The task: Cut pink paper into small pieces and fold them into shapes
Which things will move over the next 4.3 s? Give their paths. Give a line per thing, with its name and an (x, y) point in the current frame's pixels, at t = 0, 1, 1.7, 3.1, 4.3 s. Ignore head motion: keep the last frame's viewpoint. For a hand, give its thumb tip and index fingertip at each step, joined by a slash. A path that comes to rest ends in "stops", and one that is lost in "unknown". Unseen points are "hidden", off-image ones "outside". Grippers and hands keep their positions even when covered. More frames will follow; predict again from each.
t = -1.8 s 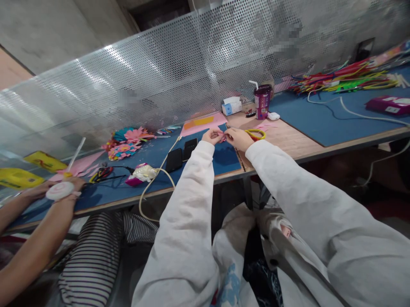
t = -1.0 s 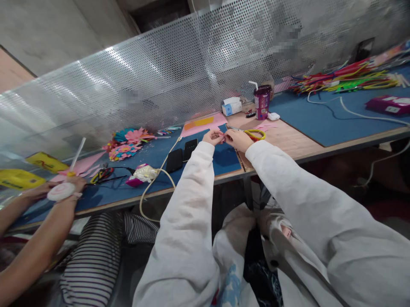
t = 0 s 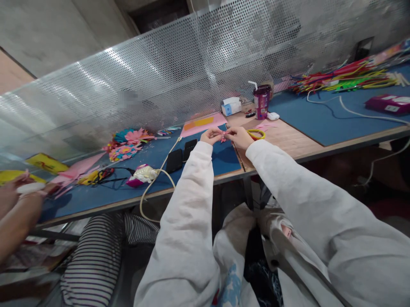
small folded pink paper piece: (223, 136) (222, 137) (223, 137) (225, 135) (232, 137)
left hand: (224, 136)/(220, 133) (223, 135)/(220, 133) (224, 135)/(221, 134) (219, 128)/(224, 134) (232, 135)/(230, 135)
right hand: (223, 135)/(223, 136) (221, 136)/(223, 140) (221, 139)/(225, 142) (226, 134)/(228, 138) (233, 137)/(237, 140)

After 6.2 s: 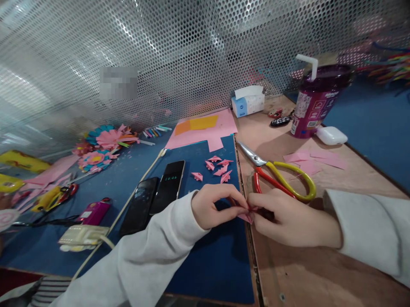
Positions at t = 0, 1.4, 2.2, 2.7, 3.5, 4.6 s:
small folded pink paper piece: (247, 216) (246, 216) (246, 216) (246, 216) (246, 216) (238, 219)
right hand: (250, 216)/(256, 225) (251, 217)/(256, 224) (251, 217)/(257, 226) (251, 216)/(256, 225) (250, 216)/(258, 225) (248, 213)/(256, 211)

